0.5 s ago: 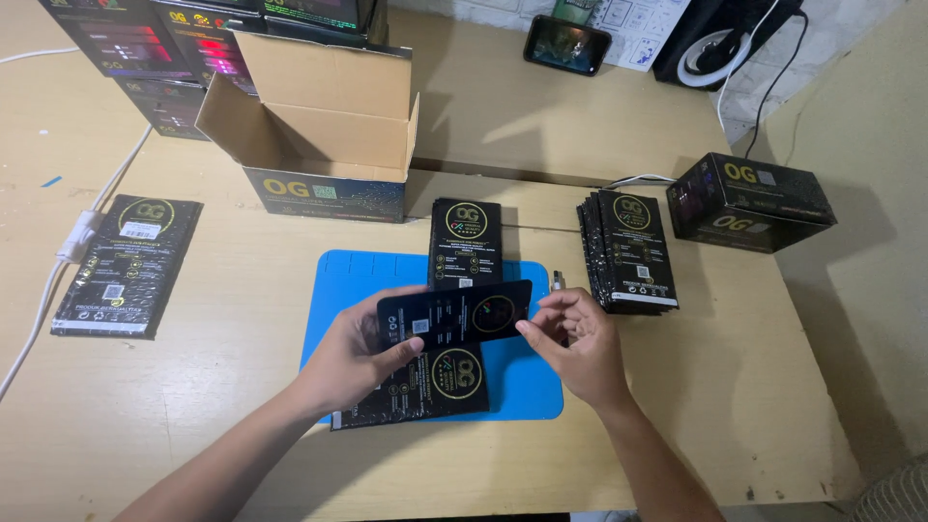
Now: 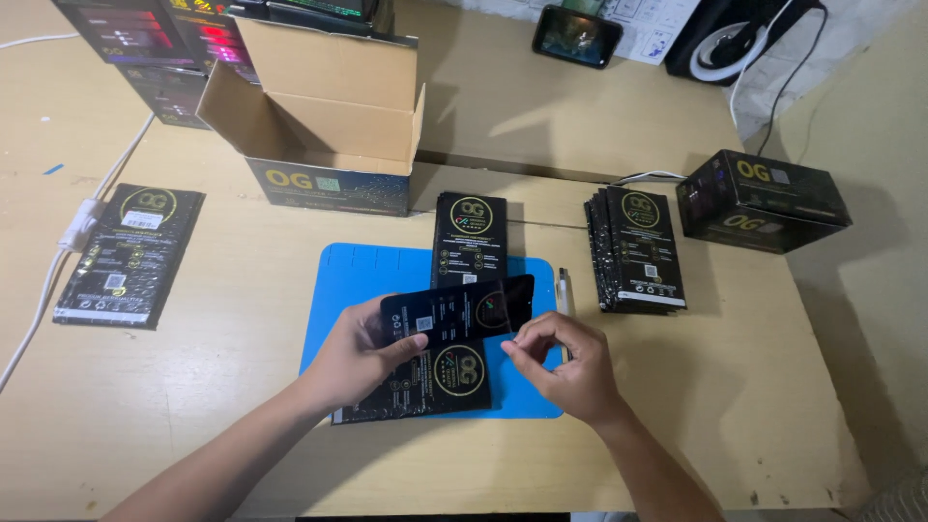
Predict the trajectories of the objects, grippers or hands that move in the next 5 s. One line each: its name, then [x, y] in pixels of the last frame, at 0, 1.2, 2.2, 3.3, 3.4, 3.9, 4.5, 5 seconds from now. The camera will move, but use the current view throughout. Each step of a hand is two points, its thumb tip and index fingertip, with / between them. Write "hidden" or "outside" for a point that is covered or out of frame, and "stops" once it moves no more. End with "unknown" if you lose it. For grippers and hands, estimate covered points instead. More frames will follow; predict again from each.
black glass screen protector: [457, 312] [445, 302] [447, 315] [465, 351] [467, 349] [468, 355] [462, 353] [465, 343]
clear printed backing film: [452, 313] [443, 348] [439, 370] [468, 336] [470, 334] [470, 331] [468, 332] [471, 345]
left hand: [423, 342]/[431, 318] [407, 342]/[418, 315] [400, 346]/[398, 332] [413, 326]/[428, 352] [408, 323]/[422, 348] [404, 317]/[420, 346] [397, 313]/[418, 331] [419, 318]/[436, 355]
right hand: [508, 345]/[520, 347] [526, 347]/[534, 360] [512, 399]/[535, 398] [553, 317]/[561, 303] [552, 313]/[556, 298] [558, 318]/[565, 293] [555, 325]/[561, 299] [569, 328]/[584, 294]

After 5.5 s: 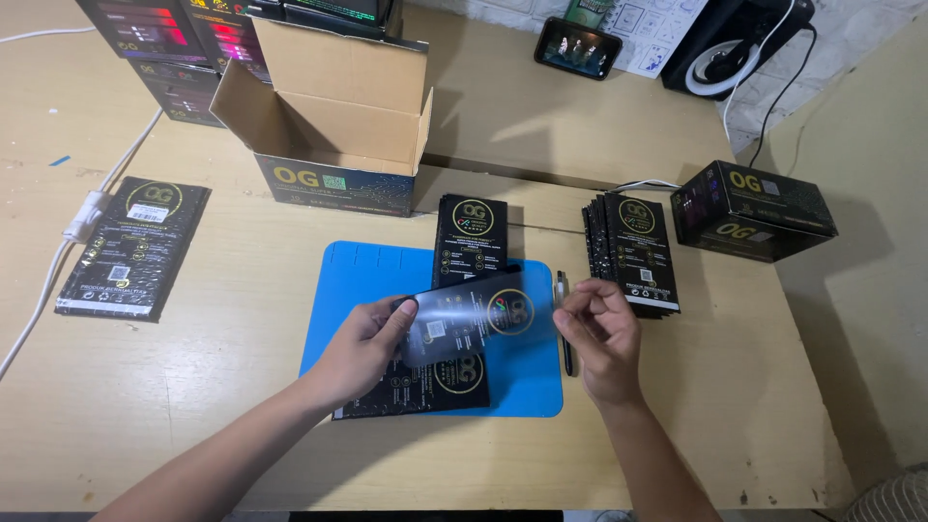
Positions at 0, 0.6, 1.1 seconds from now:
black glass screen protector: [458, 313] [476, 295] [474, 297]
clear printed backing film: [471, 319] [476, 295] [474, 297]
left hand: [415, 303]/[430, 327] [419, 308]/[448, 283] [419, 314]/[444, 292]
right hand: [560, 317]/[574, 289] [458, 392]/[465, 357] [512, 340]/[531, 282]

